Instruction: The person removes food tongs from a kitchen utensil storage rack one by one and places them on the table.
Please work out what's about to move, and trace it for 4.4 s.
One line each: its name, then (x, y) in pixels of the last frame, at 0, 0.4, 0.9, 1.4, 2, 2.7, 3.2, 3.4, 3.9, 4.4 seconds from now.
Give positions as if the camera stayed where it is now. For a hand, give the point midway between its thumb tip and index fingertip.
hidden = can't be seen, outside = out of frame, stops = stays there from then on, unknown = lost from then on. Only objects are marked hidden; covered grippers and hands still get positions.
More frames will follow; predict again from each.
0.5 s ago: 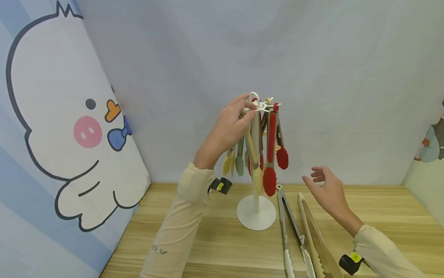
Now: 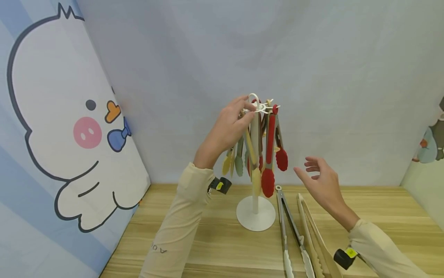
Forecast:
large red-tipped steel tongs: (274, 148) (274, 148) (274, 148) (274, 148) (272, 149) (274, 151) (275, 150) (276, 149) (282, 150) (289, 152)
right hand: (293, 163) (287, 157) (279, 153) (270, 150) (266, 149) (268, 151) (269, 150) (270, 149) (275, 150) (282, 151)

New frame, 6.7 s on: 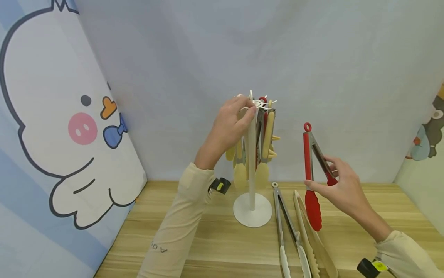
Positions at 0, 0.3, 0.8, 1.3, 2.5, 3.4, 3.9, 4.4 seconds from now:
large red-tipped steel tongs: (315, 171) (319, 173) (323, 176) (326, 182) (329, 192) (329, 204) (329, 208) (328, 211)
right hand: (306, 167) (309, 169) (315, 172) (316, 176) (319, 185) (318, 198) (318, 200) (317, 205)

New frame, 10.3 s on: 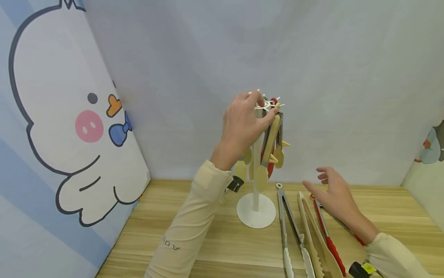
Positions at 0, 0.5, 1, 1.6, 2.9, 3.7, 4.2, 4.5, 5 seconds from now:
yellow-tipped steel tongs with rests: (273, 148) (273, 148) (273, 148) (273, 148) (281, 147) (285, 149) (293, 151) (297, 152) (306, 155)
left hand: (263, 112) (265, 107) (263, 104) (261, 104) (260, 102) stops
right hand: (302, 172) (289, 166) (277, 162) (267, 158) (274, 159) (278, 162) (284, 165) (289, 165) (298, 168)

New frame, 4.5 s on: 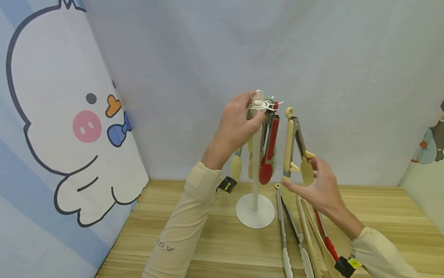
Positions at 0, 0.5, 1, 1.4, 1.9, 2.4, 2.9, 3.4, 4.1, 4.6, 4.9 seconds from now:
yellow-tipped steel tongs with rests: (295, 156) (305, 159) (312, 162) (320, 162) (326, 166) (335, 169) (342, 172) (350, 175) (359, 180) (366, 184) (368, 186)
right hand: (288, 169) (297, 172) (305, 173) (312, 174) (318, 178) (327, 180) (333, 182) (340, 184) (349, 188) (355, 193) (357, 194)

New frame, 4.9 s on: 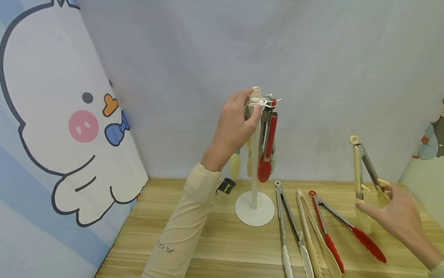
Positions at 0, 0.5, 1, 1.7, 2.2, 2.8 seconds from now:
yellow-tipped steel tongs with rests: (368, 183) (371, 187) (373, 190) (376, 198) (374, 204) (370, 211)
right hand: (356, 192) (362, 194) (365, 198) (369, 205) (367, 210) (365, 216)

